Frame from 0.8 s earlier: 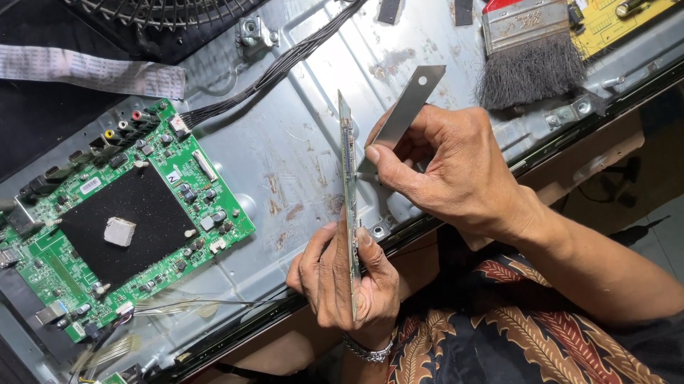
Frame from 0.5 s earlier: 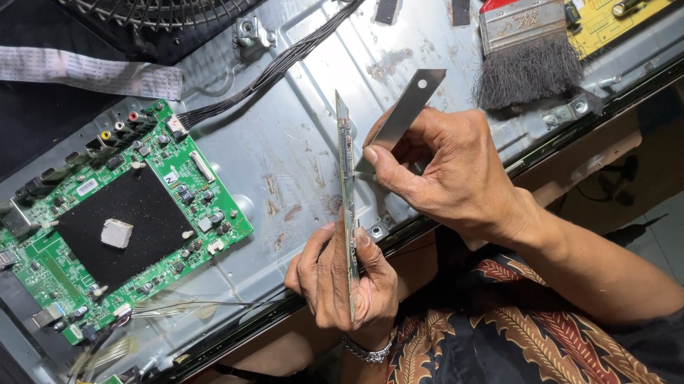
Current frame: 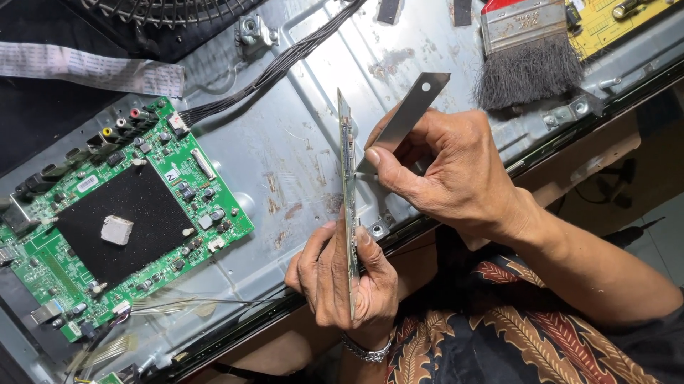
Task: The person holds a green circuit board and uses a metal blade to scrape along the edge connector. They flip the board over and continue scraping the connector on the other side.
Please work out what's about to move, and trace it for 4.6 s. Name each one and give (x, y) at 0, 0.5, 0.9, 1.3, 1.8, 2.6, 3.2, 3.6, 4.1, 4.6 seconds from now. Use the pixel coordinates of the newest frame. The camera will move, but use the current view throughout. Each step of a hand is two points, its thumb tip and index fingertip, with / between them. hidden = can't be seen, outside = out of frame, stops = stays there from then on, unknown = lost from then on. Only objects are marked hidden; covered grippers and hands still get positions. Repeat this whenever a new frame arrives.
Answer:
narrow green circuit board: (348, 205) (347, 205) (347, 203) (346, 204) (346, 203) (346, 201) (343, 199) (361, 160) (325, 164) (317, 168)
metal cutter blade: (405, 118) (408, 119) (408, 108) (418, 94) (414, 93) (406, 113) (416, 103) (559, 101) (454, 89) (396, 78)
left hand: (359, 234)/(347, 225) (357, 231)/(349, 233) (357, 231)/(347, 231) (357, 233)/(350, 236) (358, 232)/(349, 236) (357, 231)/(356, 252) (353, 233)/(345, 241) (327, 183)/(310, 166) (343, 208)/(328, 239) (338, 212)/(302, 232)
right hand: (370, 151)/(378, 161) (371, 148)/(378, 158) (373, 140)/(385, 154) (375, 122)/(383, 134) (376, 123)/(385, 135) (371, 148)/(376, 156) (378, 133)/(382, 141) (494, 143)/(487, 129) (419, 126)/(409, 124) (367, 117)/(375, 123)

